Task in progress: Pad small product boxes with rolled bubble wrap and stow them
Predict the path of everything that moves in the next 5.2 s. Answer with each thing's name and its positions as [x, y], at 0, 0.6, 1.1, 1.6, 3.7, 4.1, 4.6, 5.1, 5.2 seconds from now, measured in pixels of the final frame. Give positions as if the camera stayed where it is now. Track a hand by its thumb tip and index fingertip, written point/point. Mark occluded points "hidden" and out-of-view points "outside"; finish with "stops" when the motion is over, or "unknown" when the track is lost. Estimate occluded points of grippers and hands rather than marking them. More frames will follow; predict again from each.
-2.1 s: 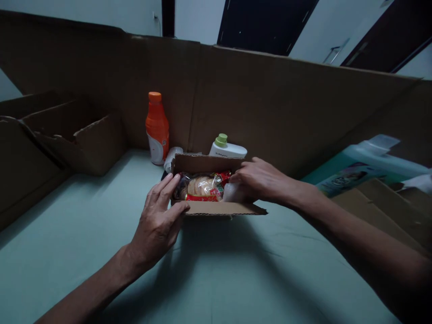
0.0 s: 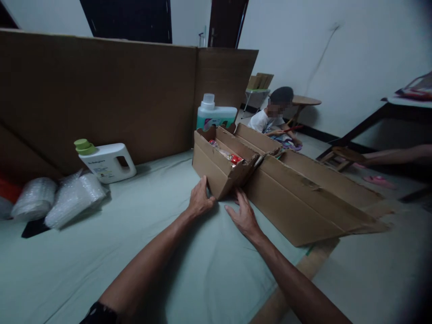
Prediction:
cardboard box with biscuit packet: [223, 162] [209, 162] stops
cardboard box with red snack bag: outside outside outside outside [95, 245] [75, 248] [66, 232] [45, 229] [45, 229]
bubble wrap strip: [76, 202] [76, 202] [76, 202] [76, 202] [47, 186] [36, 322] [36, 322] [101, 289] outside
left hand: [213, 198]/[206, 176] [196, 273]/[195, 243] outside outside outside/[27, 316] outside/[15, 311] [31, 290]/[33, 267] outside/[23, 318] outside

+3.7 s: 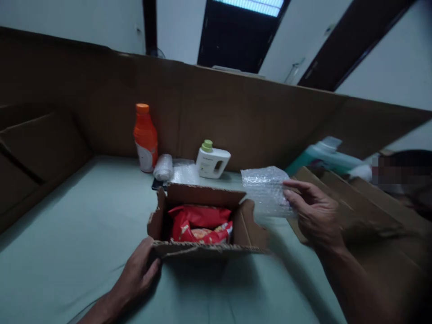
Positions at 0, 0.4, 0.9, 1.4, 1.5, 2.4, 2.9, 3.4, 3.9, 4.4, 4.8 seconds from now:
cardboard box with red snack bag: [203, 227] [191, 221] [199, 210] [201, 204] stops
bubble wrap strip: [267, 191] [314, 290] [314, 290] [288, 283] [280, 295] outside [186, 323] [187, 317] outside outside outside
left hand: [158, 256]/[160, 250] [159, 261]/[157, 242] [172, 236]/[168, 219] [174, 277]/[168, 252] [185, 298]/[181, 270] [129, 317]/[126, 316] outside/[179, 293] [109, 318]/[104, 308] [169, 258]/[174, 255] outside outside/[178, 286]
right hand: [281, 187]/[280, 181] [284, 242]/[280, 226] [225, 233]/[222, 215] [262, 248]/[260, 239] [252, 263]/[243, 251] [265, 311]/[244, 281] outside/[183, 300] [235, 287]/[233, 278] outside outside outside

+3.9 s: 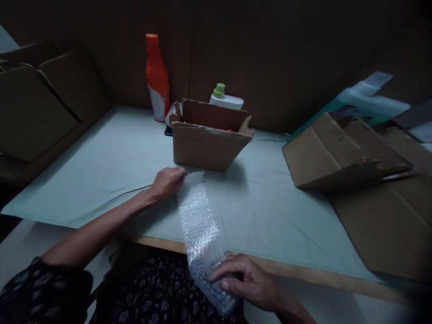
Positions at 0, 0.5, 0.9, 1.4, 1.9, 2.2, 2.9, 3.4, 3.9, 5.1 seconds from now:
bubble wrap strip: [201, 236] [194, 227] [195, 205] [198, 204] [196, 197] [196, 194] [197, 200] [195, 189] [208, 209] [194, 133]
left hand: [181, 177]/[185, 177] [176, 252]/[190, 219] [185, 219]/[187, 195] [186, 217]/[190, 194] [187, 219]/[191, 205] [191, 220]/[194, 203] [189, 216]/[196, 198] [182, 205]/[179, 190] [205, 224]/[208, 222] [181, 140]/[187, 137]
right hand: [222, 283]/[209, 279] [219, 241]/[202, 231] [210, 247]/[204, 234] [205, 236]/[201, 234] [209, 224]/[206, 215] [204, 222]/[199, 216] [205, 219]/[200, 208] [203, 204]/[199, 198] [208, 219]/[202, 202] [188, 141]/[185, 145]

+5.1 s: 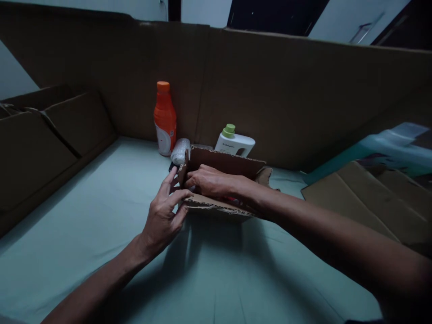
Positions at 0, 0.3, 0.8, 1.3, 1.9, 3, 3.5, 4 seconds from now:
cardboard box with red snack bag: [219, 193] [224, 198] [222, 193] [264, 225] outside outside stops
bubble wrap strip: [198, 205] [194, 187] [202, 195] [210, 204] [320, 273] hidden hidden hidden
left hand: [185, 199]/[193, 195] [184, 198]/[193, 196] [187, 202]/[176, 177] [212, 230]/[209, 210] [301, 293]/[309, 278] [251, 309]/[259, 286] [7, 179]/outside unknown
right hand: [193, 193]/[190, 196] [200, 187]/[186, 191] [264, 227]/[269, 204] [274, 251]/[277, 238] outside unknown

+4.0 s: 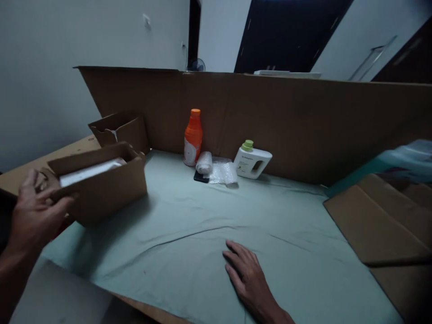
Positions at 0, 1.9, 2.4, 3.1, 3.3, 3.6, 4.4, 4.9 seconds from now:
cardboard box with white product carton: hidden [210, 201] [231, 186] [243, 182] stops
bubble wrap strip: [223, 173] [223, 173] [223, 173] [311, 216] [298, 245] [376, 293] [226, 248] [224, 250]
right hand: [229, 263]/[222, 253] [329, 227]/[330, 221] [261, 211]/[257, 197] [345, 222]/[329, 220] [359, 262]/[338, 262] outside [263, 257]/[257, 237] [288, 250]/[282, 237]

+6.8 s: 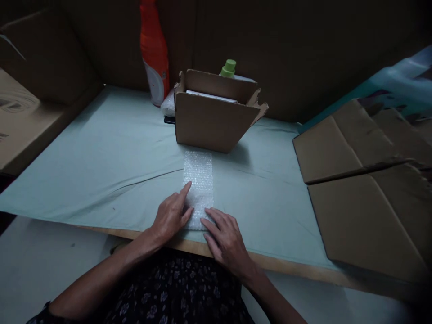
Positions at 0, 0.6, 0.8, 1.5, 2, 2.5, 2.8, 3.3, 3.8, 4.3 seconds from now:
bubble wrap strip: [198, 189] [201, 192] [202, 191] [201, 191] [197, 197] [190, 206] [191, 214] [203, 223] [276, 86] [249, 102]
left hand: [189, 206]/[190, 182] [184, 211]/[189, 197] [187, 207]/[191, 192] [191, 205]/[196, 185] [186, 199]/[187, 184] [177, 202]/[172, 189] [190, 210]/[184, 192] [197, 216]/[203, 209] [195, 159]/[197, 157] [194, 164]/[199, 161]
right hand: [209, 232]/[199, 220] [212, 221]/[210, 208] [208, 223]/[203, 214] [207, 214]/[203, 203] [203, 212]/[203, 197] [209, 212]/[198, 203] [213, 223]/[196, 211] [208, 216]/[205, 212] [289, 81]/[285, 81] [250, 99]/[250, 98]

